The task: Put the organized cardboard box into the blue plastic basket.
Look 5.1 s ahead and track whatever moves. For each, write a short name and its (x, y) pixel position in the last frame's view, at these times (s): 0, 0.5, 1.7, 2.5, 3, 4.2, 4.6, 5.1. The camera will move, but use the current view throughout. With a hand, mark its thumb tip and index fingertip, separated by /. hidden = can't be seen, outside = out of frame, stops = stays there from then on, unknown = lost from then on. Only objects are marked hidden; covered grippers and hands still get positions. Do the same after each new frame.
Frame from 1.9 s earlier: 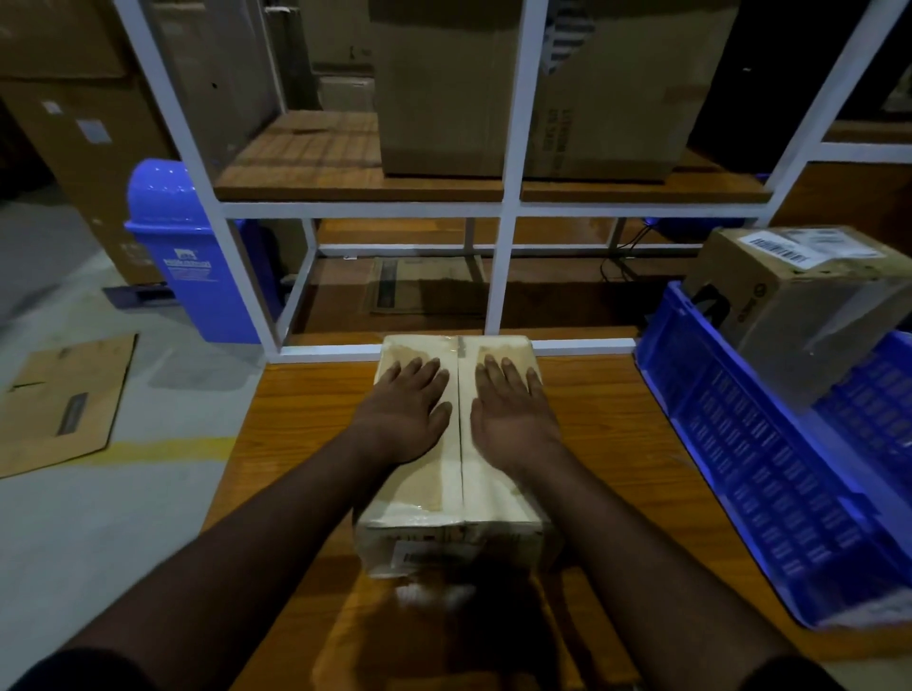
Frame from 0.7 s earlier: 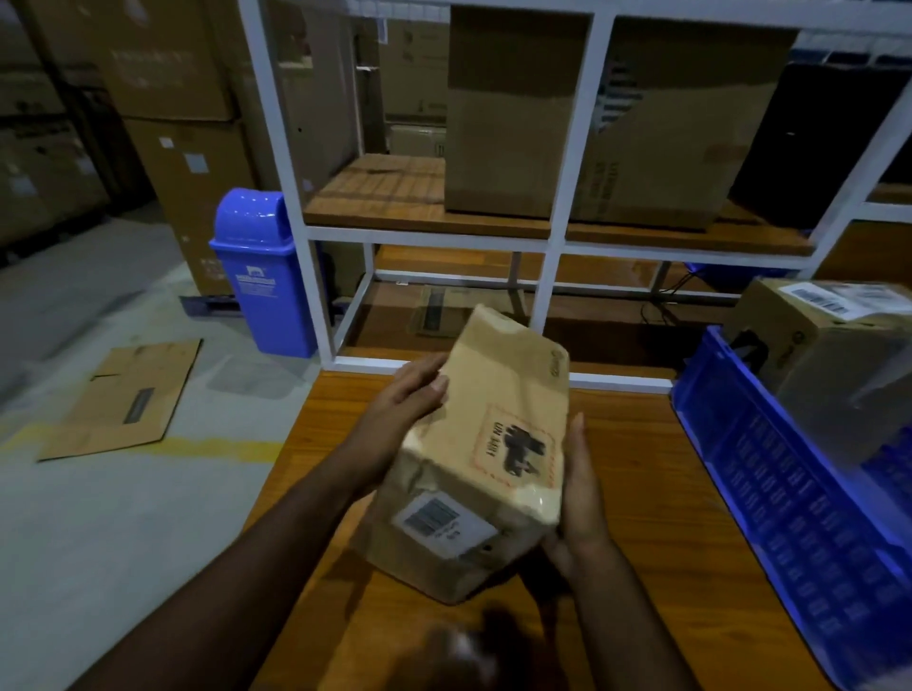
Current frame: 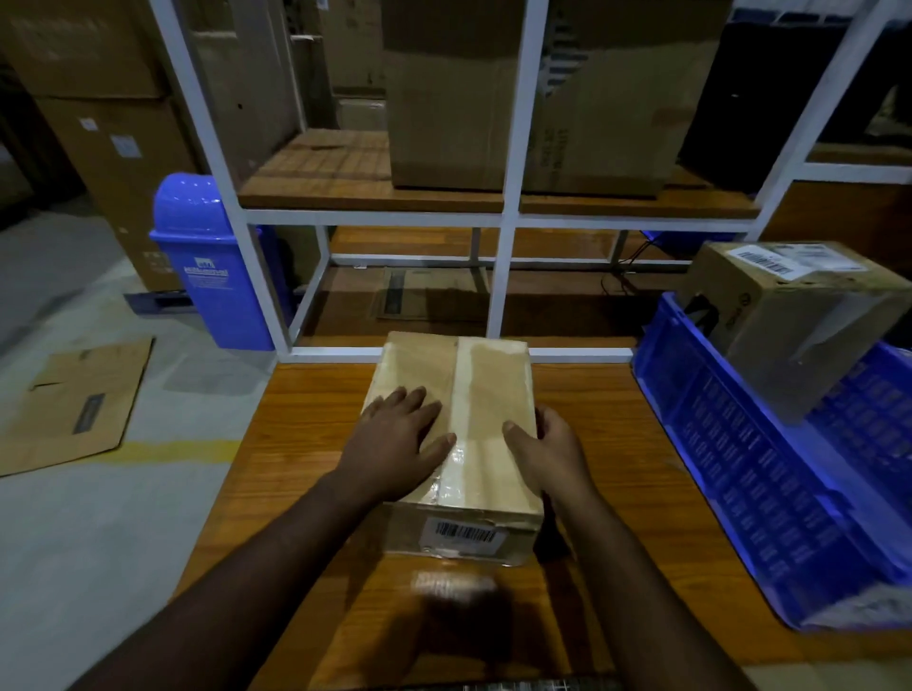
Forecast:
taped cardboard box with torn hole: (456, 445) (447, 435) (450, 423) (451, 431) (427, 393) (442, 410) (431, 404) (433, 407)
left hand: (451, 433)/(437, 400) (438, 389)/(431, 360) (427, 453)/(426, 420) (441, 379)/(424, 351) (361, 314)/(316, 282) (417, 297)/(413, 282) (414, 301)/(418, 281) (404, 343)/(420, 329)
right hand: (503, 417)/(513, 402) (457, 392)/(471, 361) (459, 482)/(449, 462) (459, 373)/(471, 347) (534, 308)/(527, 304) (432, 298)/(443, 274) (418, 312)/(423, 289) (439, 350)/(429, 338)

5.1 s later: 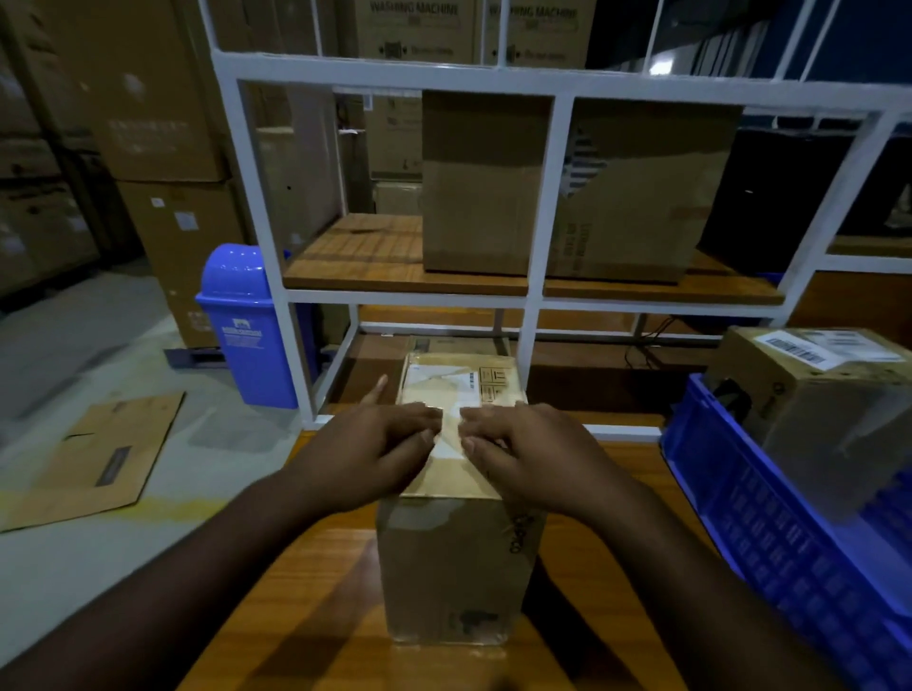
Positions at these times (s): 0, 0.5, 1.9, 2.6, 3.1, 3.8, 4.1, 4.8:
taped cardboard box with torn hole: (456, 499) (459, 489) (454, 546) (458, 517) (458, 521) (464, 517) (467, 507) (470, 507)
left hand: (430, 432)/(446, 416) (434, 510)/(441, 456) (438, 426)/(417, 388) (433, 434)/(441, 405) (431, 470)/(440, 437) (458, 556)/(454, 486) (450, 591)/(461, 520) (419, 404)/(392, 357)
right hand: (464, 440)/(454, 424) (472, 507)/(462, 468) (466, 429)/(485, 394) (464, 433)/(467, 413) (467, 459)/(463, 434) (485, 536)/(470, 509) (485, 572)/(474, 543) (501, 445)/(551, 369)

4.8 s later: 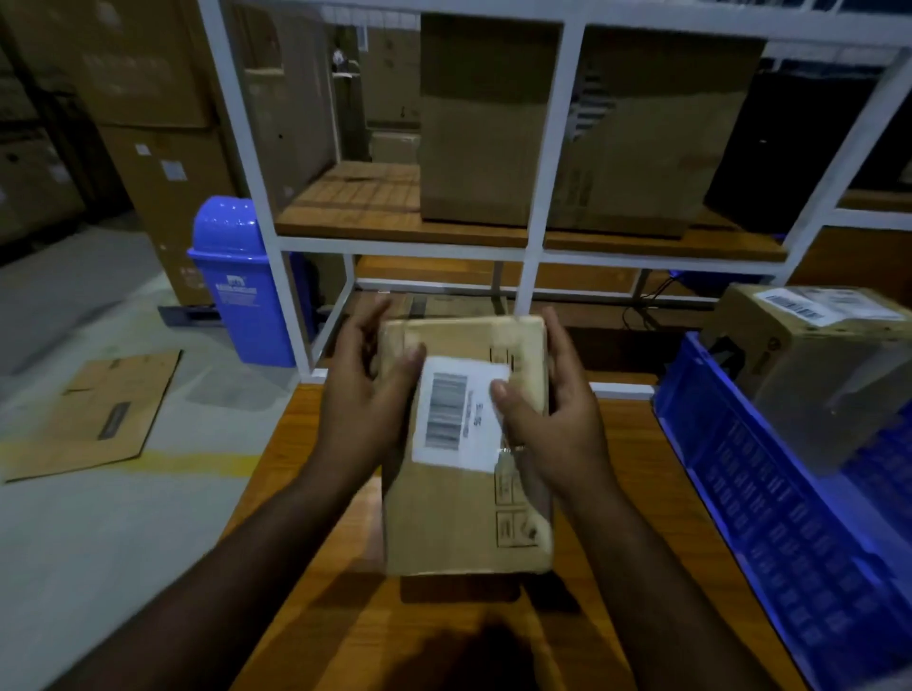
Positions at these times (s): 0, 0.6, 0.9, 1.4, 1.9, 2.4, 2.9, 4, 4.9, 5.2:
taped cardboard box with torn hole: (465, 446) (478, 420) (478, 422) (480, 424) (481, 426) (483, 427) (476, 436) (478, 471) (467, 459) (464, 454)
left hand: (415, 345)/(388, 298) (469, 330)/(467, 301) (470, 328)/(470, 305) (469, 342)/(480, 326) (464, 367)/(476, 347) (453, 432)/(465, 393) (448, 393)/(394, 307) (464, 375)/(475, 368) (448, 525)/(456, 474) (444, 515)/(452, 473)
right hand: (497, 389)/(549, 314) (489, 322)/(491, 298) (487, 321)/(487, 306) (492, 341)/(492, 339) (501, 364)/(495, 356) (501, 424)/(490, 399) (491, 412)/(585, 325) (475, 374)/(476, 363) (474, 515)/(475, 483) (489, 515)/(497, 488)

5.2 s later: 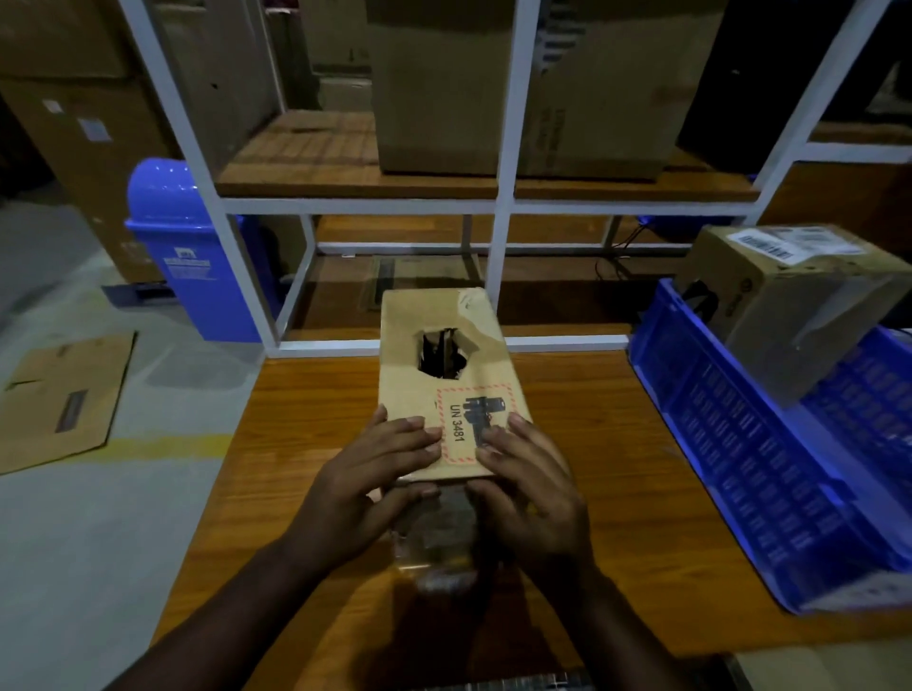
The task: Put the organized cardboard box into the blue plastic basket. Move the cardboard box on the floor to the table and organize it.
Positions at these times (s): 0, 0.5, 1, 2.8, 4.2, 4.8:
taped cardboard box with torn hole: (446, 420) (382, 413) (353, 384) outside (876, 382) (876, 382)
left hand: (430, 483)/(436, 441) (269, 435)/(297, 426) (270, 388)/(273, 362) outside/(892, 298) (739, 423)/(735, 385) outside
right hand: (476, 479)/(482, 451) (462, 436)/(472, 449) (391, 405)/(422, 368) outside (887, 407)/(890, 367) outside

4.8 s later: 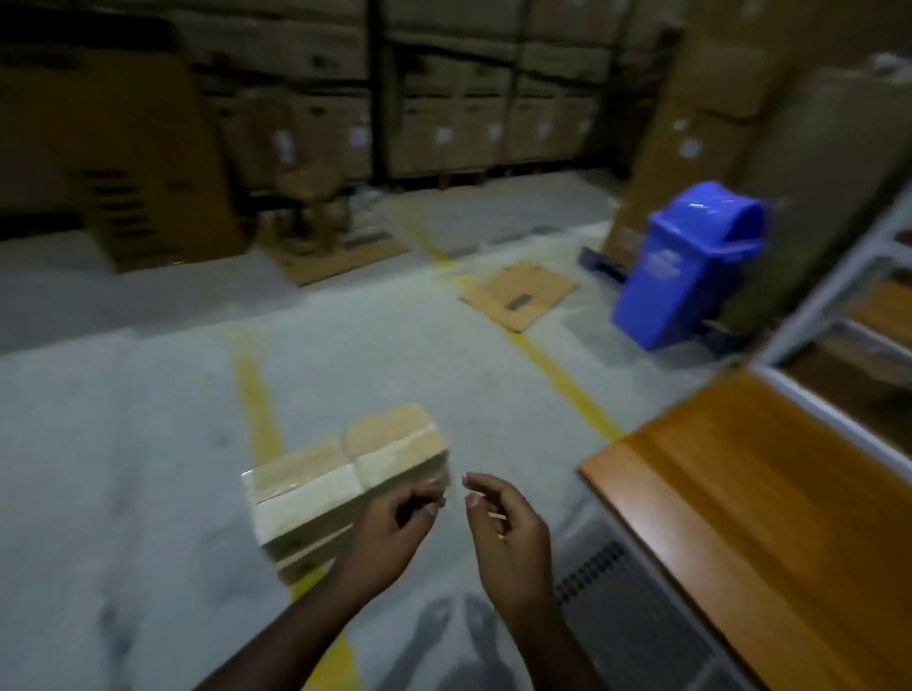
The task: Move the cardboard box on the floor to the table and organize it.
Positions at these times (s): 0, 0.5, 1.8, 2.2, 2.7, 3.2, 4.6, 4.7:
wide two-tone taped cardboard box: (305, 506) (305, 506) (286, 487) (324, 403) (558, 473) (899, 618) outside outside
left hand: (434, 506)/(447, 496) (283, 450)/(292, 443) (291, 450)/(280, 422) (296, 360)/(299, 329) (580, 455)/(585, 370) outside outside outside
right hand: (472, 501)/(463, 482) (310, 447)/(299, 438) (300, 473)/(306, 489) (320, 427)/(328, 436) (569, 578)/(564, 571) outside outside outside

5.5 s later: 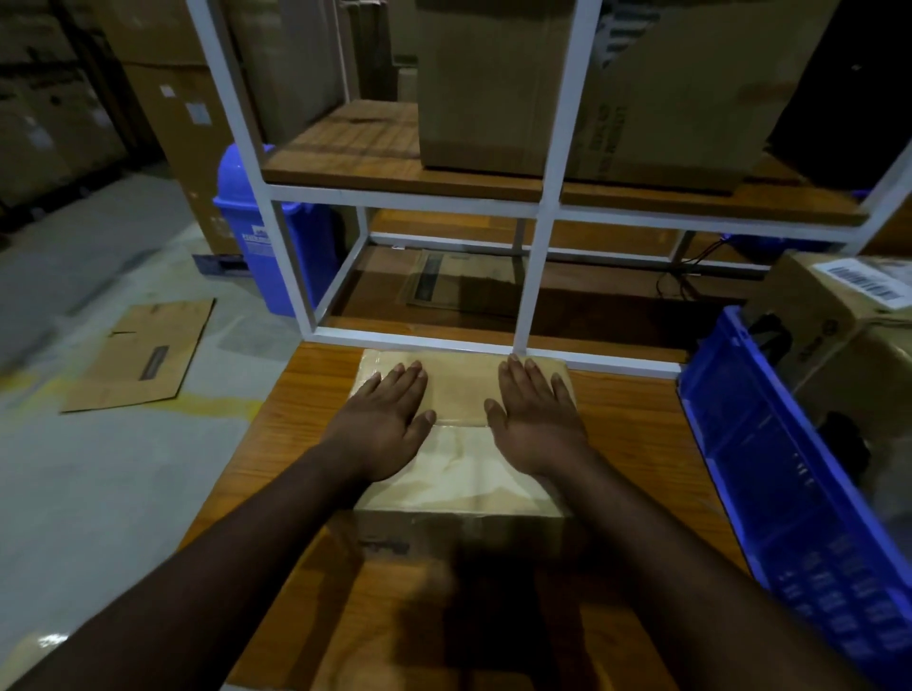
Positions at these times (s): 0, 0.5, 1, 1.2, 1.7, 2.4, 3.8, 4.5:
left hand: (434, 410)/(424, 367) (447, 462)/(447, 418) (434, 482)/(428, 433) (434, 433)/(422, 401) (443, 399)/(445, 360) (438, 389)/(416, 349) (341, 459)/(331, 438) (430, 425)/(422, 421)
right hand: (487, 398)/(503, 361) (472, 476)/(458, 444) (517, 484)/(511, 455) (515, 437)/(520, 418) (473, 396)/(467, 364) (481, 384)/(505, 351) (564, 482)/(592, 443) (494, 424)/(510, 427)

